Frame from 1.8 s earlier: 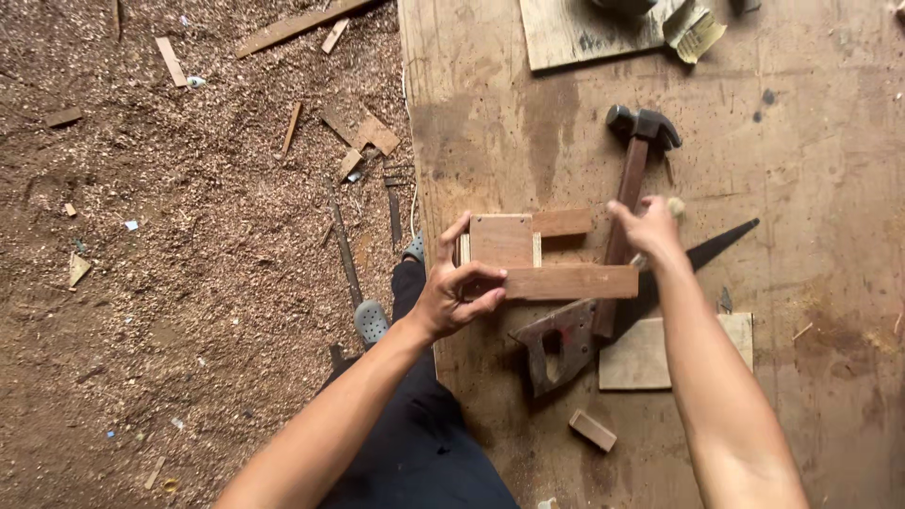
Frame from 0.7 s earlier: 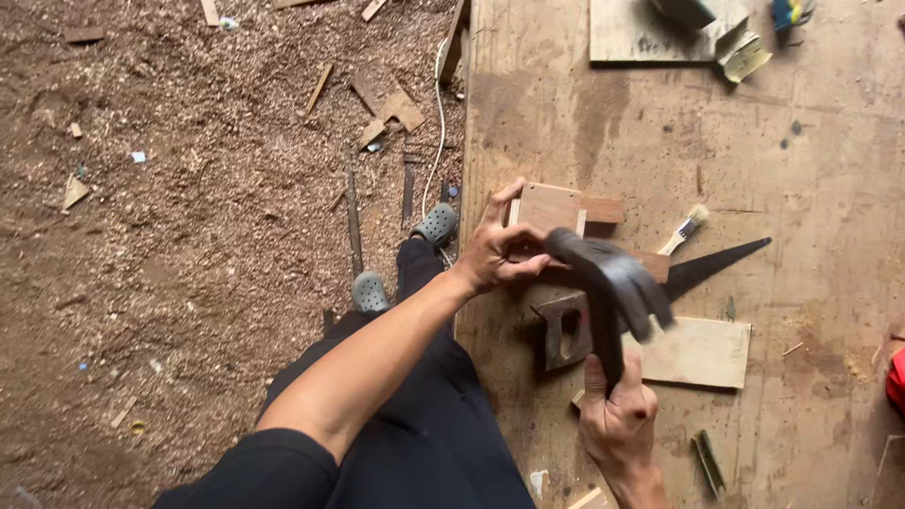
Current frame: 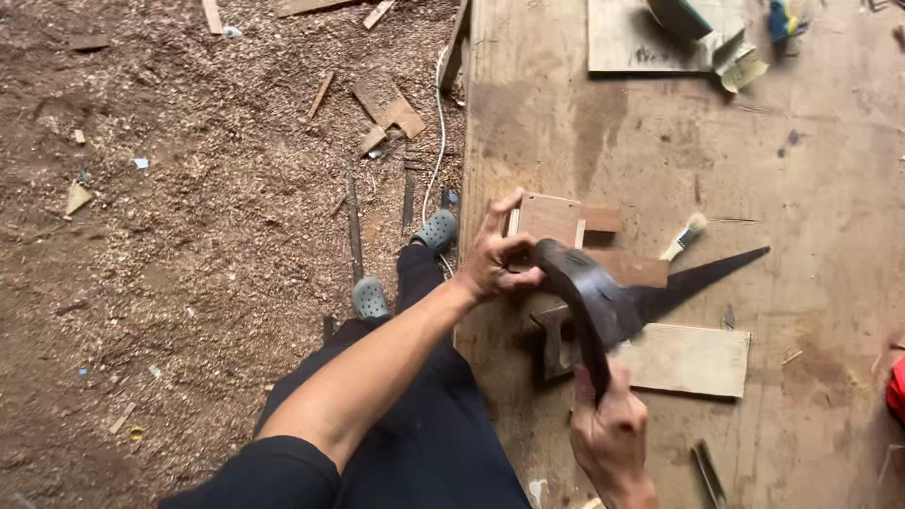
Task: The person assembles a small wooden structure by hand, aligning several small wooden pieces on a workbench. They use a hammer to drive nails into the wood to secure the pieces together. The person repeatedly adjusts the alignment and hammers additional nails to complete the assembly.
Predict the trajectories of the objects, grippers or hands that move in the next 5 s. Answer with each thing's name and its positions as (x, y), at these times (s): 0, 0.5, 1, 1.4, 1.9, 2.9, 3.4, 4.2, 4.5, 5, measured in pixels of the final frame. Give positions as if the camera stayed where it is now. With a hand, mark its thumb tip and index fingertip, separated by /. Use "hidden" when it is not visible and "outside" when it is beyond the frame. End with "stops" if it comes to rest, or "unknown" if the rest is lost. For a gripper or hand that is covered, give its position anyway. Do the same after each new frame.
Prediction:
claw hammer with wooden handle: (593, 332) (601, 279) (585, 238) (585, 230) (593, 238) (561, 318) (429, 297) (495, 275) (497, 275) (503, 255)
long reddish wooden slat: (585, 266) (577, 264) (576, 266) (571, 260) (586, 269) (584, 229) (567, 243) (565, 232) (566, 233) (572, 225)
left hand: (540, 269)/(539, 243) (541, 272)/(541, 250) (537, 284)/(539, 251) (524, 222)/(524, 195) (517, 263)/(567, 192) (497, 239)/(569, 240) (513, 242)/(581, 250) (511, 233)/(554, 244) (509, 234)/(555, 243) (509, 227)/(557, 234)
right hand: (579, 365)/(586, 364) (568, 309)/(574, 307) (540, 259)/(572, 249) (535, 255)/(577, 253) (535, 253)/(578, 257) (543, 306)/(523, 306) (399, 285)/(384, 294) (471, 224)/(475, 259) (468, 227)/(468, 257) (470, 222)/(469, 245)

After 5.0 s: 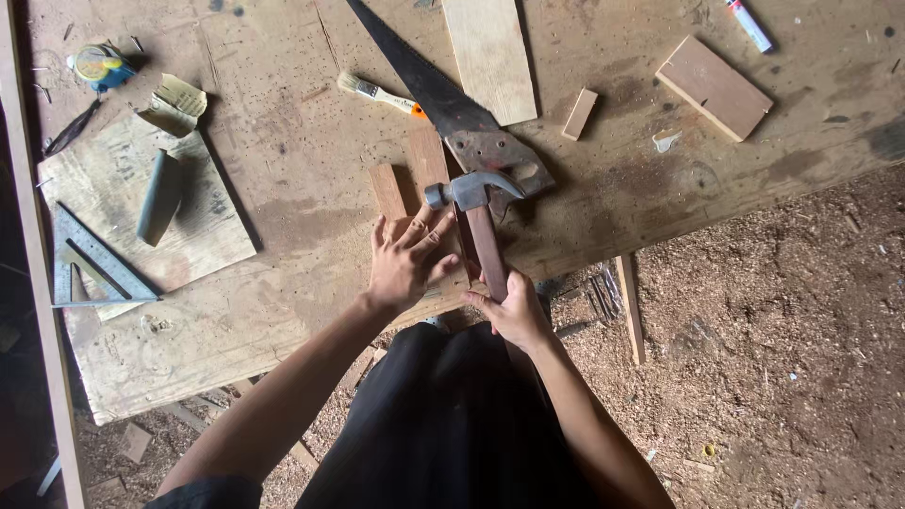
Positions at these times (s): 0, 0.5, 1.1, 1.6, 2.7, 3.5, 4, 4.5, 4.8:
claw hammer with wooden handle: (486, 252) (499, 253) (554, 337) (562, 321) (627, 371) (574, 325) (549, 319) (544, 321) (539, 319)
long reddish wooden slat: (440, 202) (440, 200) (455, 208) (460, 206) (463, 212) (458, 205) stops
left hand: (459, 262)/(453, 213) (460, 257)/(457, 211) (471, 256)/(470, 212) (472, 257)/(471, 212) (477, 259)/(481, 217) (470, 259)/(472, 215) stops
right hand: (465, 298)/(486, 284) (485, 281)/(489, 283) (552, 382)/(560, 383) (564, 371)/(572, 368) (574, 399)/(580, 398) (566, 374)/(567, 383) (551, 360)/(557, 369) (548, 364)/(549, 358) (543, 362)/(544, 359)

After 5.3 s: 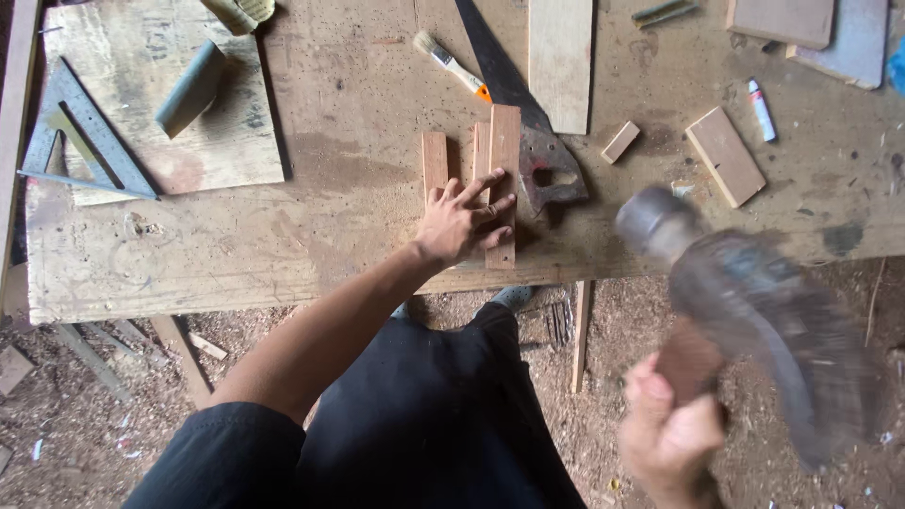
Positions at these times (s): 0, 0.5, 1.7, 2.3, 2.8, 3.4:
claw hammer with wooden handle: (707, 339) (741, 359) (551, 319) (642, 326) (557, 321) (447, 169)
long reddish wooden slat: (503, 187) (504, 191) (503, 197) (509, 192) (350, 141) (329, 211)
left hand: (506, 238)/(512, 202) (503, 237)/(515, 204) (502, 237)/(513, 211) (519, 182)/(494, 173) (340, 134)/(326, 131) (314, 241)/(308, 206)
right hand: (647, 383)/(634, 387) (696, 408)/(688, 393) (550, 358)/(551, 374) (624, 375)/(618, 390) (556, 367)/(553, 379) (430, 253)/(431, 258)

